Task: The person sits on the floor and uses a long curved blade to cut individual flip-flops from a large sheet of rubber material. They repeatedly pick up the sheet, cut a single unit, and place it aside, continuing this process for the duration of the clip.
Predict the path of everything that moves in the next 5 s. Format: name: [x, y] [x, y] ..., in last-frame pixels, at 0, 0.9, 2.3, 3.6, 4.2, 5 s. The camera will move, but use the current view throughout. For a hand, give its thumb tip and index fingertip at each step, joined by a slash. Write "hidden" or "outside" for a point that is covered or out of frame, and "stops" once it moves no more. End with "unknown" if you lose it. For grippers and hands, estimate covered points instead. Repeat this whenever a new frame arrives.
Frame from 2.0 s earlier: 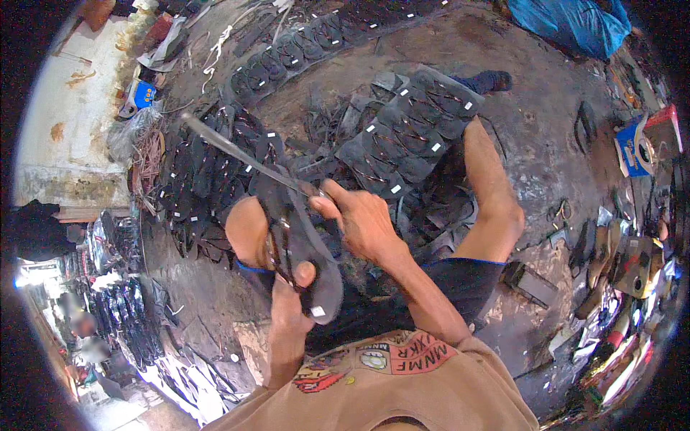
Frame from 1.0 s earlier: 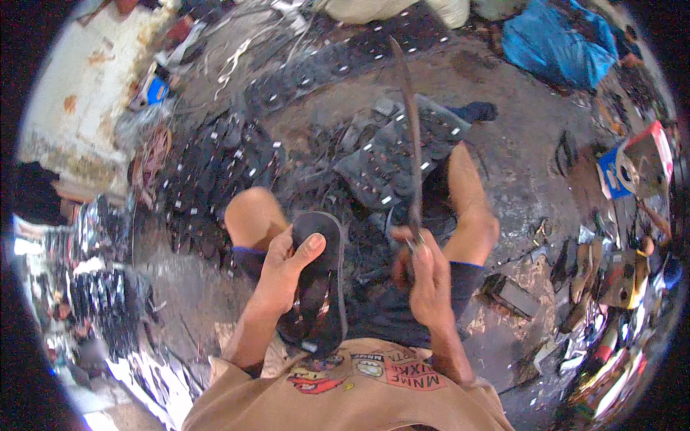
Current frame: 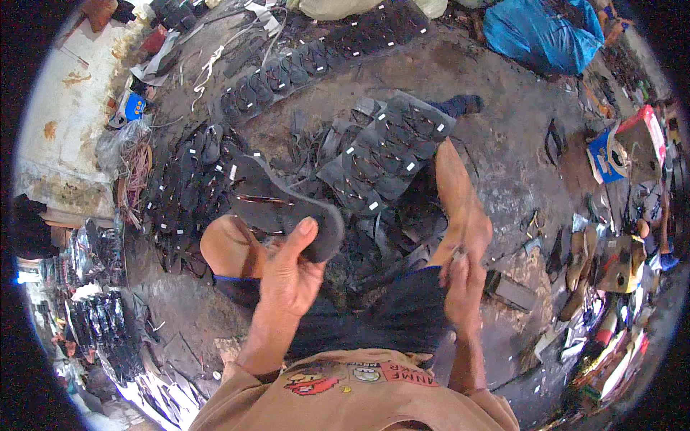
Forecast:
long curved knife: [468, 232] [465, 234] [342, 203] [345, 102] [362, 309] [246, 202]
black rubber sheet of flip-flops: [386, 151] [386, 151] [358, 167] [370, 165] stops
black flip-flop with brown straps: [282, 207] [253, 213] hidden hidden hidden hidden
black flip-flop with brown straps: hidden hidden [322, 209] [309, 233] [311, 326] [312, 298]
left hand: [308, 226]/[300, 207] [286, 236]/[278, 220] [332, 211]/[333, 220] [327, 292]/[292, 252] [289, 261]/[308, 264] [290, 247]/[302, 242]
right hand: [461, 256]/[450, 251] [459, 244]/[442, 253] [367, 240]/[382, 250] [318, 182]/[325, 192] [404, 350]/[407, 345] [334, 223]/[320, 210]

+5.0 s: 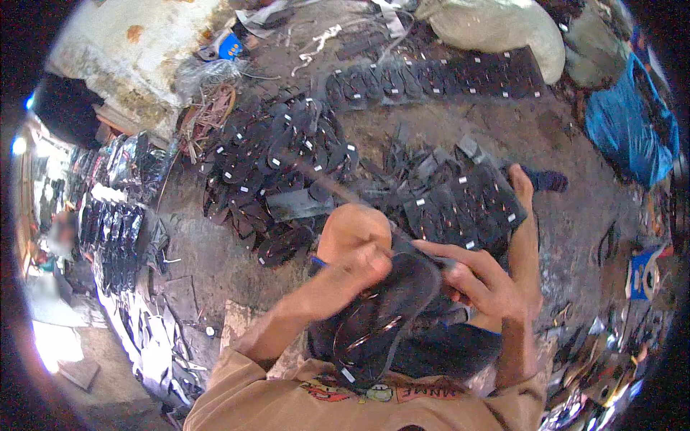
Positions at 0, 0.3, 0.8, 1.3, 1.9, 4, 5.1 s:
long curved knife: [361, 205] [518, 170] [431, 291] [385, 246] [388, 282] [492, 254] [414, 280]
black flip-flop with brown straps: [383, 318] [409, 191] [391, 227] [378, 249] [374, 246] [346, 176] [374, 266]
left hand: [388, 265]/[389, 260] [442, 220]/[423, 192] [402, 228]/[409, 221] [392, 278]/[388, 253] [376, 260]/[373, 259] [371, 265]/[375, 243] [382, 321]/[381, 294]
right hand: [450, 263]/[427, 240] [494, 262]/[496, 229] [434, 350]/[438, 342] [424, 309]/[422, 304] [414, 339]/[417, 331] [497, 255]/[478, 254] [424, 294]/[422, 290]

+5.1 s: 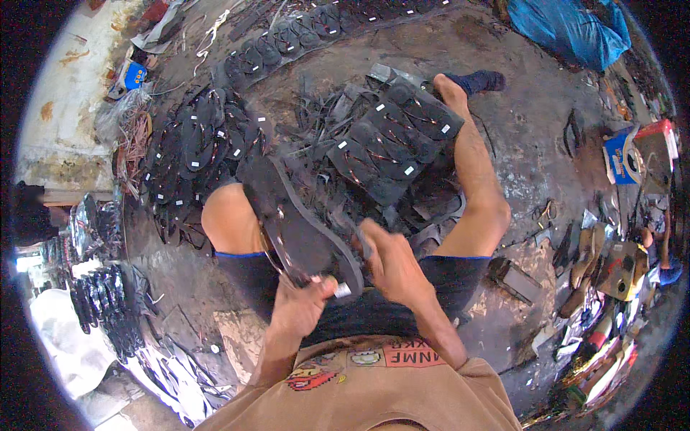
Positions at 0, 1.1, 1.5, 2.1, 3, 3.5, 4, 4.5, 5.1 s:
long curved knife: [350, 228] [412, 188] [373, 202] [337, 157] [373, 90] [352, 268] [312, 222] [465, 121] [387, 232]
black rubber sheet of flip-flops: [395, 140] [379, 157] [381, 154] [386, 148] [392, 145] stops
black flip-flop with brown straps: hidden [331, 173] [333, 176] [335, 179] [318, 217] [310, 314] [313, 299] [251, 108] [314, 196]
left hand: [328, 284]/[318, 255] [342, 172]/[344, 182] [341, 177]/[348, 189] [340, 178]/[348, 190] [333, 269]/[307, 226] [290, 254]/[306, 246] [325, 260]/[323, 247] [255, 180]/[248, 159] [354, 238]/[331, 208]
right hand: [366, 240]/[365, 237] [419, 247]/[419, 249] [384, 230]/[397, 238] [369, 209]/[383, 202] [348, 153]/[347, 172] [410, 323]/[408, 317] [377, 277]/[385, 266] [455, 181]/[436, 179] [419, 288]/[426, 281]

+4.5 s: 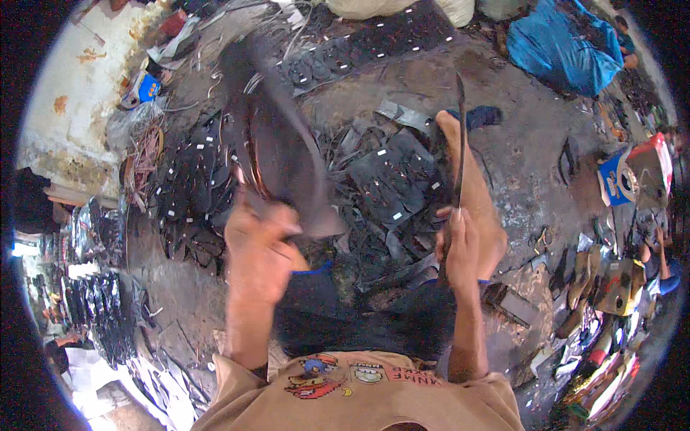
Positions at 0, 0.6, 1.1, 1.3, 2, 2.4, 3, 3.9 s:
long curved knife: [461, 156] [389, 259] [309, 209] [321, 220] [358, 129] [397, 267] [325, 255] [385, 286]
black flip-flop with brown straps: [275, 140] [321, 221] [304, 236] [307, 246] [324, 255] [317, 305] [326, 325] [304, 228]
left hand: [276, 205]/[268, 186] [361, 262]/[340, 235] [344, 289]/[338, 263] [332, 277]/[326, 260] [349, 304]/[332, 280] [295, 241]/[310, 241] [330, 272]/[325, 260] [333, 241]/[333, 227]
right hand: [452, 211]/[435, 210] [419, 310]/[425, 304] [363, 270]/[369, 257] [360, 284]/[365, 284] [352, 190]/[347, 195] [396, 289]/[386, 284] [390, 290]/[388, 278] [409, 344]/[410, 331]

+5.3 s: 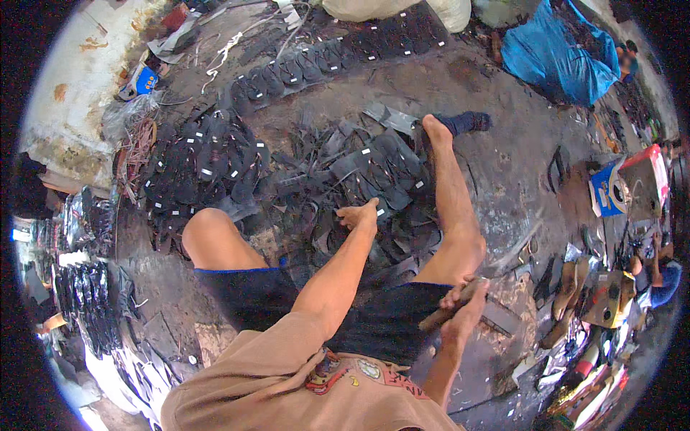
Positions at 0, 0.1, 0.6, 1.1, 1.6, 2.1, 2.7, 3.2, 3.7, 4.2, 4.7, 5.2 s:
long curved knife: [474, 278] [470, 246] [352, 239] [337, 200] [342, 206] [317, 205] [360, 170] [325, 271] [336, 254] [349, 235] [325, 243] [351, 268]
black rubber sheet of flip-flops: [379, 175] [366, 173] [350, 196] [353, 191] [364, 190] [360, 202] stops
black flip-flop with brown straps: [350, 183] [339, 182] [318, 208] [318, 207] [319, 212] [250, 227] [272, 310] [277, 312] [287, 280] [274, 201] [281, 233] [276, 231]
left hand: [376, 199]/[342, 216] [353, 189]/[323, 195] [328, 214]/[324, 223] [329, 211]/[325, 219] [326, 214]/[323, 225] [249, 273]/[249, 256] [254, 242]/[278, 247] [286, 264]/[294, 257] [261, 255]/[271, 228] [284, 203]/[299, 195] [306, 265]/[298, 233] [290, 252]/[292, 244]
right hand: [488, 281]/[468, 279] [459, 266]/[442, 267] [359, 275]/[366, 280] [356, 241]/[371, 253] [347, 222]/[356, 220] [308, 210]/[313, 214] [369, 274]/[364, 263] [368, 317]/[377, 308] [315, 202]/[309, 195] [375, 311]/[373, 302] [374, 299]/[384, 289] [353, 280]/[353, 287]

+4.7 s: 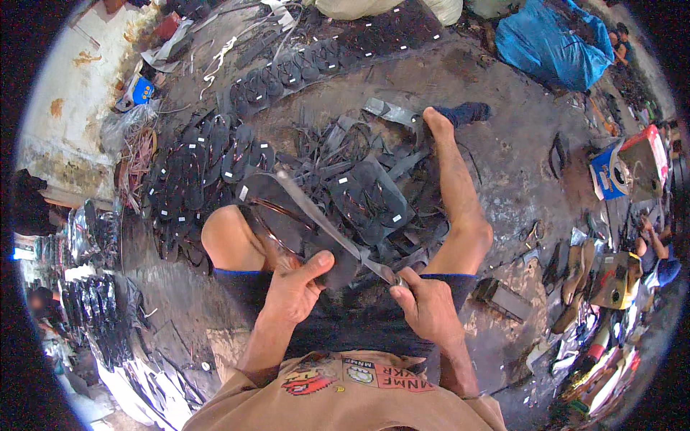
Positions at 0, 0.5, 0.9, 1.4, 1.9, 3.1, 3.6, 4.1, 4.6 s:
long curved knife: [340, 237] [366, 261] [303, 197] [393, 130] [353, 316] [362, 262] [322, 240] [493, 282] [471, 248]
black rubber sheet of flip-flops: [372, 200] [372, 200] [372, 200] [372, 200] [372, 200] [372, 200] [372, 200] [372, 200] [361, 190]
black flip-flop with brown straps: [296, 228] [291, 227] [297, 234] [332, 247] [302, 318] [280, 221] [289, 236] [149, 170] hidden
left hand: [323, 258]/[312, 228] [307, 247]/[307, 240] [305, 252]/[302, 249] [333, 263]/[312, 228] [284, 268]/[296, 261] [302, 238]/[299, 224] [317, 273]/[314, 255] [186, 184]/[204, 172] [366, 198]/[343, 204]
right hand: [391, 290]/[399, 280] [370, 272]/[369, 280] [339, 247]/[353, 245] [345, 222]/[354, 219] [394, 364]/[398, 356] [394, 323]/[394, 312] [375, 288]/[383, 278] [520, 252]/[511, 252] [456, 248]/[457, 240]

